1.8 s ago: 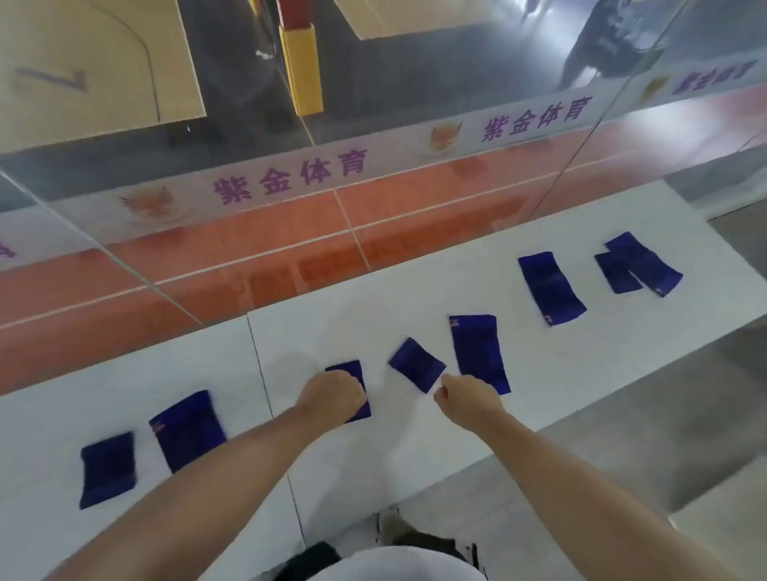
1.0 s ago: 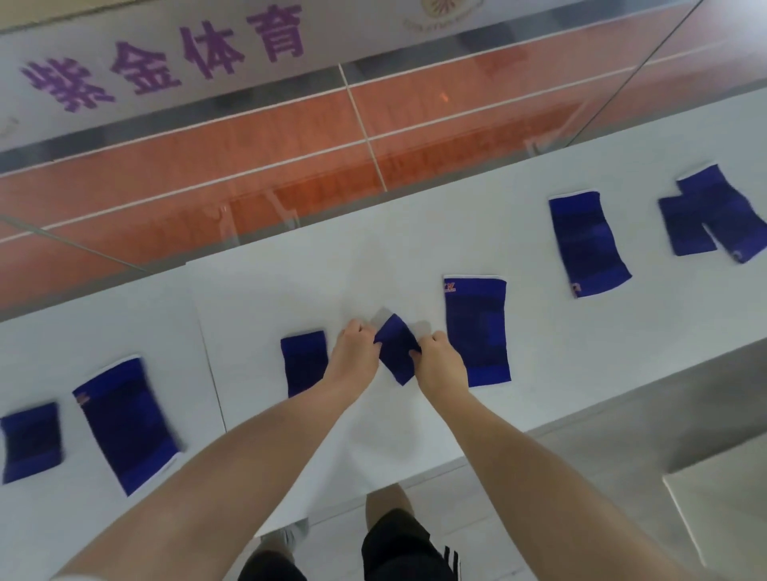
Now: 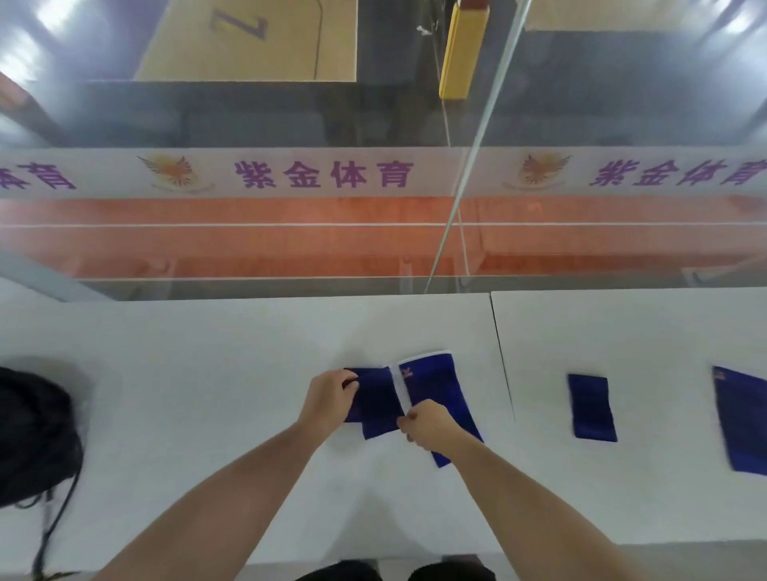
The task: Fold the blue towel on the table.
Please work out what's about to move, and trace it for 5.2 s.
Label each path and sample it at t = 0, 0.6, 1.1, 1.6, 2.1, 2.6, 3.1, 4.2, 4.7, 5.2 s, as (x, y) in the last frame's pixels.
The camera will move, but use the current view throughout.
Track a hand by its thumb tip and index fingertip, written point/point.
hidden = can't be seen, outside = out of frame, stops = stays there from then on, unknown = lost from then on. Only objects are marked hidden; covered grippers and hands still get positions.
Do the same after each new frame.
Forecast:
small blue cloth band: (378, 401) (364, 397) (367, 393) stops
large blue white-edged cloth sleeve: (743, 419) (743, 419) (743, 419) (743, 419) (743, 419) (742, 419) (716, 449) (543, 393) (448, 406) (443, 406)
left hand: (351, 384)/(355, 386) (344, 370)/(349, 373) (354, 374)/(350, 382) (472, 399)/(460, 416) (703, 435)/(703, 451) (692, 448)/(690, 441) (707, 480)/(664, 460) (517, 431)/(512, 427) (449, 461)/(447, 460) (445, 463)/(440, 466)
right hand: (402, 421)/(409, 435) (380, 418)/(381, 432) (397, 411)/(399, 428) (557, 426)/(564, 440) outside outside (762, 456)/(756, 472) (591, 354)/(575, 345) (459, 345)/(448, 346) (455, 350)/(446, 351)

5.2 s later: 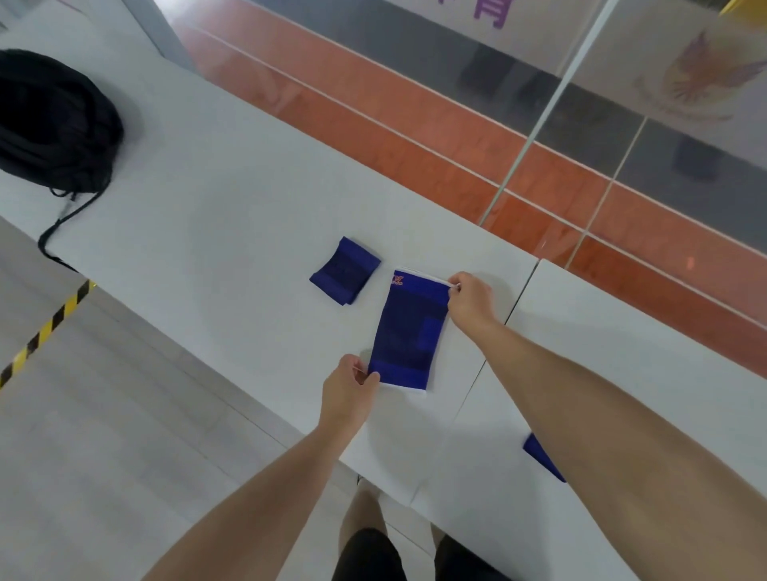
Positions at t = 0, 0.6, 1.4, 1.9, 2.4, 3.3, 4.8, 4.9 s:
large blue white-edged cloth sleeve: (409, 329) (418, 316) stops
left hand: (372, 374)/(366, 374) (391, 373)/(384, 348) (540, 448)/(538, 426) outside outside outside outside outside
right hand: (459, 289)/(450, 286) (471, 291)/(466, 282) (642, 494)/(636, 463) outside outside outside outside outside

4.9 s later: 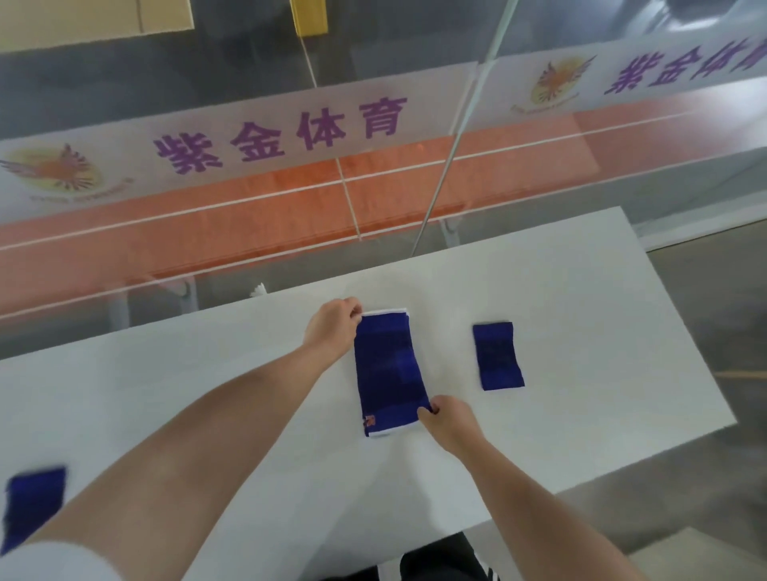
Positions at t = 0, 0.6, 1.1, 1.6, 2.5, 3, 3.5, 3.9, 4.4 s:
large blue white-edged cloth sleeve: (391, 371) (387, 376) (362, 389) (196, 525) outside outside outside stops
small blue cloth band: (32, 506) (32, 506) (32, 506) (32, 506) (32, 506) (32, 506) (32, 506) (38, 523) (111, 527)
left hand: (354, 316)/(357, 319) (371, 371)/(369, 370) (328, 454)/(327, 453) (189, 579)/(171, 557) outside outside outside outside/(2, 527) (88, 524)/(99, 492)
right hand: (426, 412)/(440, 421) (423, 431)/(416, 407) (402, 462)/(396, 453) (229, 513)/(233, 500) outside outside outside (43, 524)/(60, 486) (113, 520)/(115, 507)

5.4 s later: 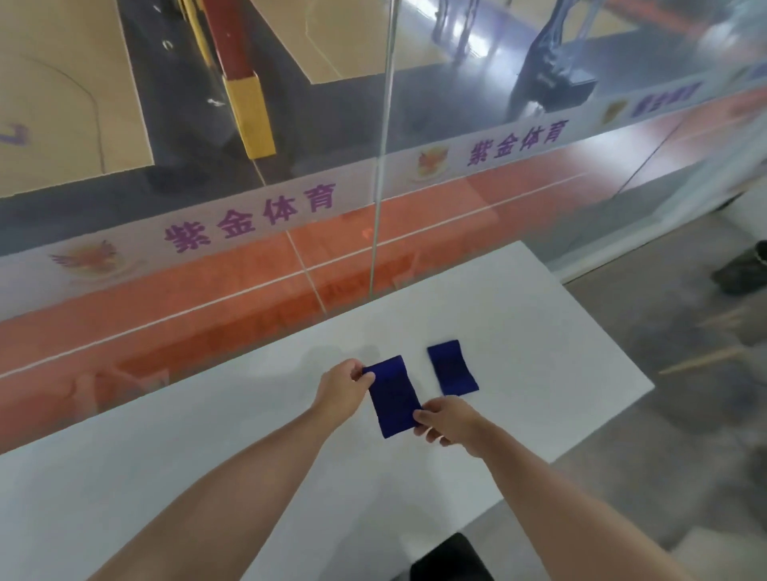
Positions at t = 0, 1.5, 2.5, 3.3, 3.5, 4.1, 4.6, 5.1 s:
small blue cloth band: (393, 395) (450, 377) (284, 569) outside outside outside outside outside
small blue cloth band: (452, 368) (451, 375) (282, 576) outside outside outside outside hidden
left hand: (369, 373)/(365, 378) (427, 372)/(427, 361) (240, 573)/(233, 551) outside outside outside outside outside
right hand: (419, 415)/(416, 425) (471, 392)/(474, 387) (324, 538)/(327, 545) outside outside outside outside outside

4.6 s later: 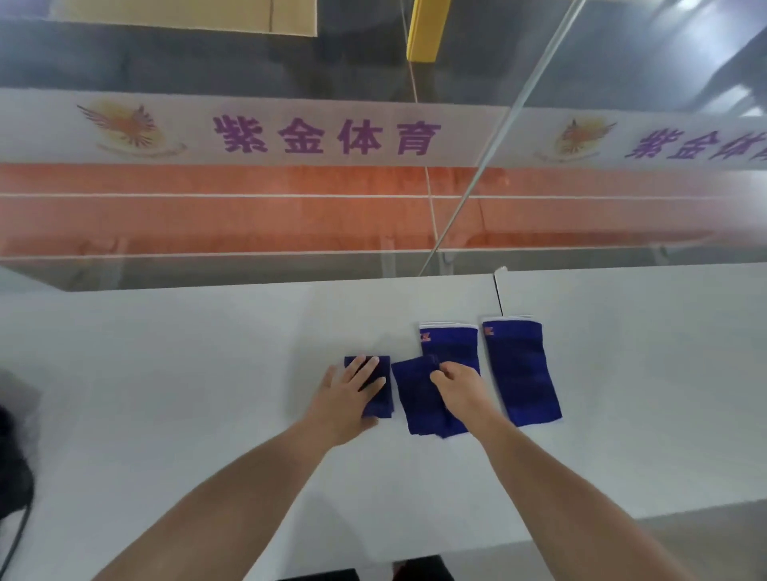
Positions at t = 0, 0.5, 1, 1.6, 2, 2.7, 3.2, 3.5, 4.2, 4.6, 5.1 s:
small blue cloth band: (369, 386) (328, 387) stops
large blue white-edged cloth sleeve: (452, 365) (452, 365) (452, 365) (452, 365) (452, 365) (452, 365) (452, 365) (452, 365) (467, 383) stops
large blue white-edged cloth sleeve: (521, 370) (521, 370) (521, 370) (518, 367) (539, 378) (535, 368) stops
small blue cloth band: (421, 395) (389, 378) stops
left hand: (372, 422)/(375, 385) (345, 418)/(341, 380) (480, 407)/(475, 380) (518, 423)/(515, 405) (543, 422)/(537, 402) (526, 386)/(528, 361) (498, 410)/(493, 379) (446, 442)/(444, 420) (458, 410)/(457, 403) (453, 397)/(450, 378) (443, 409)/(443, 383)
right hand: (437, 374)/(440, 389) (424, 359)/(428, 368) (544, 377)/(551, 394) (556, 430)/(543, 396) (565, 412)/(555, 396) (560, 377)/(560, 366) (548, 398)/(538, 364) (495, 435)/(479, 401) (496, 398)/(491, 392) (478, 372)/(489, 371) (478, 398)/(471, 375)

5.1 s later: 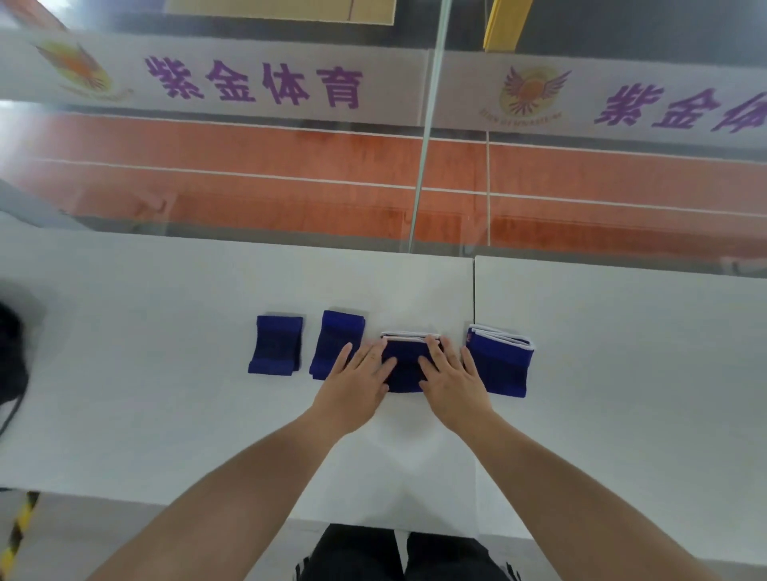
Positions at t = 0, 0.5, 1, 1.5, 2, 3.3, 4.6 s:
small blue cloth band: (337, 343) (341, 344) (333, 369) (346, 365) (334, 361) (346, 361) (339, 353)
left hand: (382, 384)/(389, 359) (322, 389)/(327, 363) (324, 389)/(329, 376) (335, 361)/(340, 352) (317, 376)/(316, 344) (333, 360)/(342, 354) (274, 349)/(271, 318)
right hand: (423, 380)/(423, 356) (380, 387)/(378, 371) (342, 385)/(344, 378) (359, 368)/(369, 371) (341, 371)/(359, 388) (365, 370)/(368, 349) (292, 367)/(301, 378)

